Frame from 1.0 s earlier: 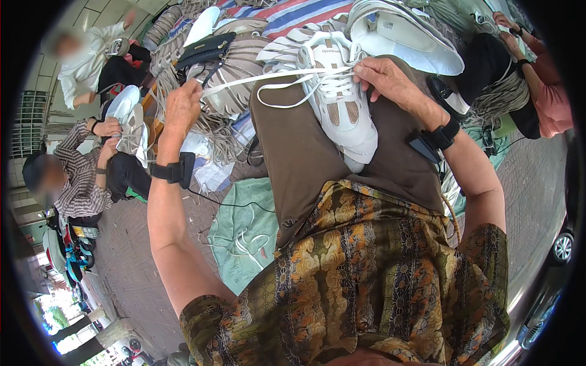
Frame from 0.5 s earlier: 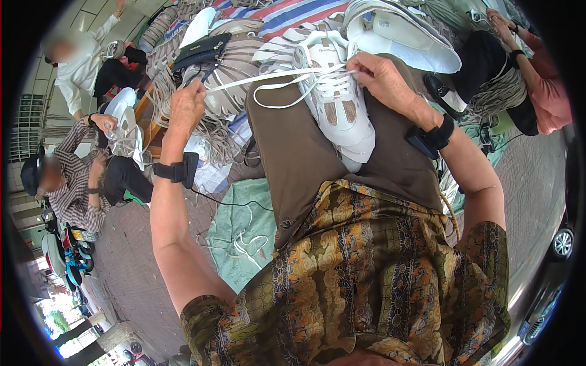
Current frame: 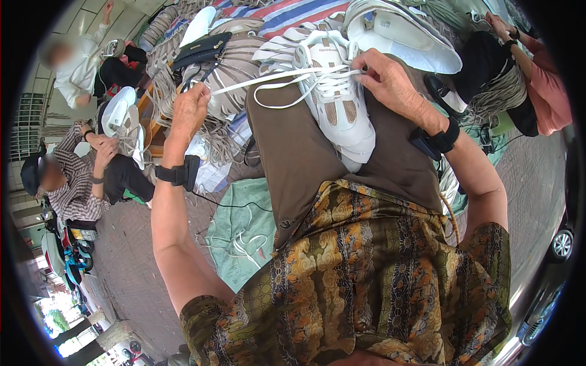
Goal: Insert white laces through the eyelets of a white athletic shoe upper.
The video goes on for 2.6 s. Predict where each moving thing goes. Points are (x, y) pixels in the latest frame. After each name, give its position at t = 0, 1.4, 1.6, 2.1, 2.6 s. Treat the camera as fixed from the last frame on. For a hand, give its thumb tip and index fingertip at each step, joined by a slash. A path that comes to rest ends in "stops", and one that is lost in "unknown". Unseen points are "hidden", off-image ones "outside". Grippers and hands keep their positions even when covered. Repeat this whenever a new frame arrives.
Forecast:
white shoelace: (311, 72) (326, 72) (334, 69) (354, 72) (342, 73)
left hand: (208, 97)/(206, 95) (292, 74)/(293, 70) (292, 69)/(295, 66) (304, 68)/(306, 60) (291, 76)/(289, 67)
right hand: (361, 73)/(361, 68) (368, 65)/(359, 58) (405, 64)/(393, 53) (500, 99)/(498, 92) (445, 92)/(440, 81)

